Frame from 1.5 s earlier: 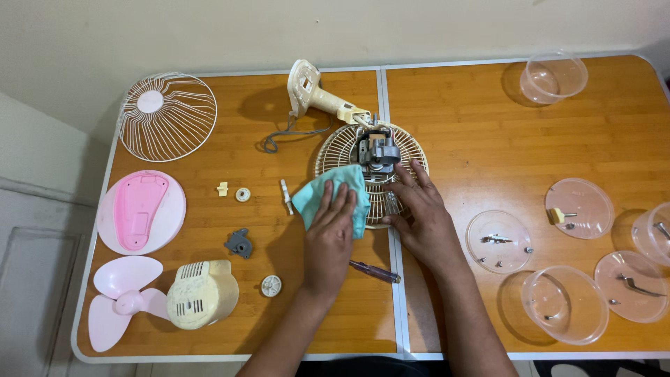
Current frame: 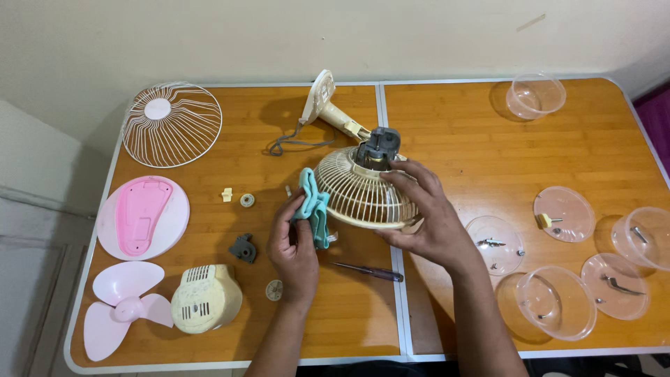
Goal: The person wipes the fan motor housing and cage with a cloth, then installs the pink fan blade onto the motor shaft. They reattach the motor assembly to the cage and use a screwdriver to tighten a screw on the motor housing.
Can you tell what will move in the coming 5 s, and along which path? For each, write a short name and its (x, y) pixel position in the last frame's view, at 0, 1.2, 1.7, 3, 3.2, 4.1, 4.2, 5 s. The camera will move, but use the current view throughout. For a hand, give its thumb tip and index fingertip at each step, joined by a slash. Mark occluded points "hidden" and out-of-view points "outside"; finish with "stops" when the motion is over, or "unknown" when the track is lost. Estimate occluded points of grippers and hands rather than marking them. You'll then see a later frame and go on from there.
teal cleaning cloth: (313, 207) (356, 167) (365, 177) (363, 175) (367, 180) (419, 172) (440, 156) (402, 150)
cream fan body with rear cage and motor: (368, 180) (393, 135) (393, 149) (398, 144) stops
left hand: (304, 215)/(302, 194) (342, 164)/(341, 151) (345, 169)/(351, 160) (338, 167)/(336, 147) (345, 166)/(336, 150) (343, 162)/(339, 156) (343, 162)/(340, 157) (350, 166)/(345, 164)
right hand: (381, 235)/(383, 178) (452, 150)/(460, 127) (454, 152)/(459, 132) (363, 202)/(366, 173) (379, 201)/(373, 181) (424, 178)/(432, 161) (444, 163)/(454, 156) (399, 158)/(410, 152)

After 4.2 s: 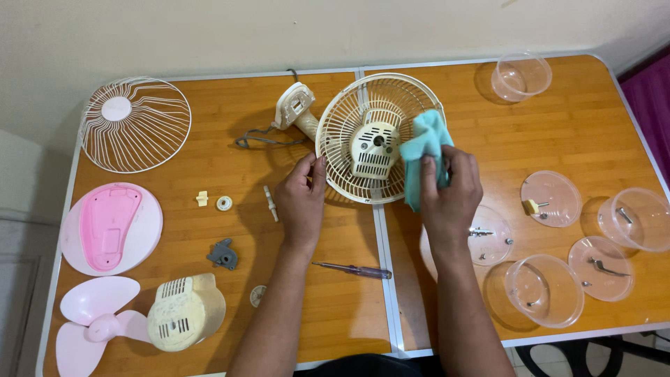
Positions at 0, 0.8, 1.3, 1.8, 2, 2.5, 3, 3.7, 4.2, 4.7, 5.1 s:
teal cleaning cloth: (425, 150) (385, 143) (400, 146) (385, 139) (386, 141) (395, 148) (395, 147) (390, 146) (388, 146) (388, 139) (389, 138)
left hand: (323, 159)/(319, 153) (331, 163)/(326, 161) (337, 163)/(333, 166) (341, 165)/(331, 161) (339, 164)/(332, 161) (338, 164)/(333, 163) (340, 166)/(334, 165) (337, 165)/(328, 160) (346, 166)/(349, 132) (346, 169)/(349, 130) (344, 170)/(344, 127)
right hand: (429, 157)/(440, 149) (382, 152)/(393, 145) (400, 147)/(405, 149) (384, 160)/(394, 137) (390, 156)/(395, 140) (400, 157)/(404, 147) (395, 153)/(402, 141) (394, 157)/(401, 139) (393, 158)/(400, 135) (387, 156)/(397, 132) (387, 156)/(398, 125)

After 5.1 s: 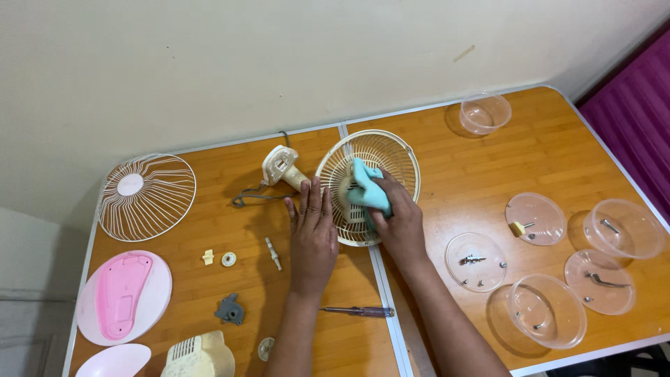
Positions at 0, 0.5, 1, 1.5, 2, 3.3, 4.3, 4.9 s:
teal cleaning cloth: (368, 190) (388, 186) (349, 163) (348, 171) (389, 187) (377, 225) (364, 235) (337, 251)
cream fan body with rear cage and motor: (360, 183) (364, 185) (365, 183) (363, 186) (363, 186) (353, 189) (343, 184) (343, 184)
left hand: (332, 222)/(326, 185) (331, 221)/(330, 184) (329, 217)/(326, 180) (323, 215)/(319, 179) (323, 216)/(320, 181) (312, 214)/(311, 185) (355, 247)/(351, 241) (323, 249)/(302, 220)
right hand: (369, 205)/(375, 177) (385, 193)/(381, 182) (344, 187)/(345, 154) (359, 193)/(343, 165) (384, 216)/(393, 189) (399, 216)/(390, 205) (391, 219)/(372, 208) (352, 248)/(362, 198)

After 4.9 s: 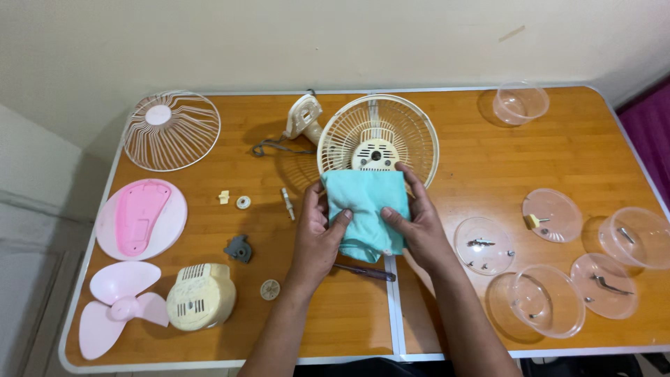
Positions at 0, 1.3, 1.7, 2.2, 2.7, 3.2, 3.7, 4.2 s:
teal cleaning cloth: (366, 212) (280, 264) (274, 257) (276, 260) (278, 262) (277, 261) (295, 245) (367, 224)
pink three-blade fan propeller: (122, 308) (122, 308) (130, 282) (146, 275) (148, 275) (147, 278) (133, 291) (277, 287)
left hand: (354, 207)/(337, 176) (184, 317)/(172, 292) (143, 300)/(110, 290) (162, 282)/(127, 276) (162, 277)/(130, 278) (159, 282)/(134, 283) (149, 296)/(110, 298) (289, 302)/(263, 278)
right hand: (382, 211)/(398, 165) (295, 242)/(288, 228) (287, 234)/(281, 223) (289, 237)/(281, 229) (292, 239)/(286, 230) (292, 237)/(286, 230) (313, 223)/(306, 212) (394, 235)/(376, 214)

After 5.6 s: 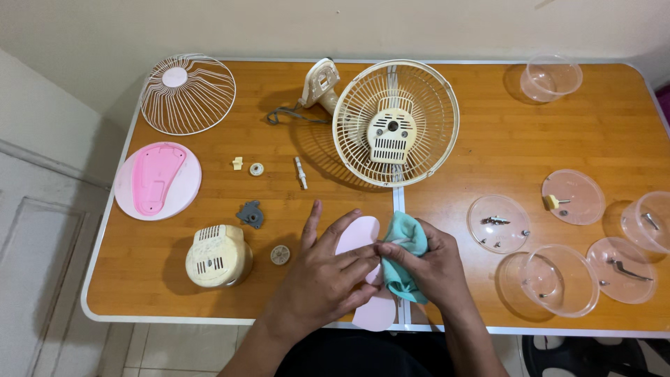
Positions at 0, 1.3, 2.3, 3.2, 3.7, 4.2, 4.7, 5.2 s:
teal cleaning cloth: (404, 251) (414, 233) (405, 242) (418, 230) (432, 211) (403, 211) (413, 207) (413, 207)
pink three-blade fan propeller: (368, 267) (377, 253) (364, 223) (361, 255) (334, 262) (338, 256) (342, 243) (246, 256)
left hand: (376, 290)/(378, 261) (386, 270)/(376, 242) (375, 235)/(349, 221) (335, 235)/(319, 203) (316, 223)/(306, 205) (326, 216)/(319, 204) (303, 224)/(296, 209) (216, 296)/(168, 258)
right hand: (385, 245)/(387, 238) (403, 246)/(403, 230) (390, 256)/(389, 245) (428, 217)/(412, 225) (437, 221)/(443, 199) (412, 239)/(394, 213) (385, 238)/(387, 209) (274, 221)/(277, 194)

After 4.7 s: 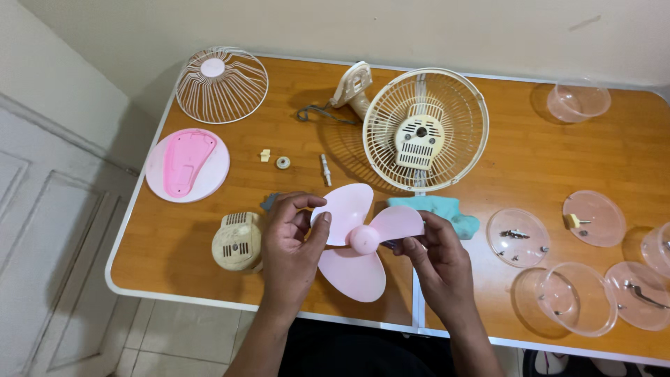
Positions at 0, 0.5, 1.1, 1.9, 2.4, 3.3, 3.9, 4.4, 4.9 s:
teal cleaning cloth: (434, 214) (434, 214) (434, 214) (434, 214) (434, 214) (427, 212) (508, 201) (535, 161) (527, 149)
pink three-blade fan propeller: (363, 240) (272, 243) (165, 238) (174, 245) (182, 245) stops
left hand: (329, 218)/(323, 203) (244, 277)/(203, 238) (142, 259)/(99, 253) (155, 255)/(124, 248) (163, 259)/(136, 243) (413, 236)/(415, 217) (482, 213)/(497, 197) (515, 192)/(519, 162) (504, 180)/(504, 147)
right hand: (406, 239)/(411, 211) (301, 213)/(306, 188) (194, 198)/(185, 185) (190, 207)/(196, 203) (281, 176)/(272, 169) (453, 239)/(454, 214) (535, 234)/(548, 213) (559, 189)/(567, 171) (559, 178)/(555, 154)

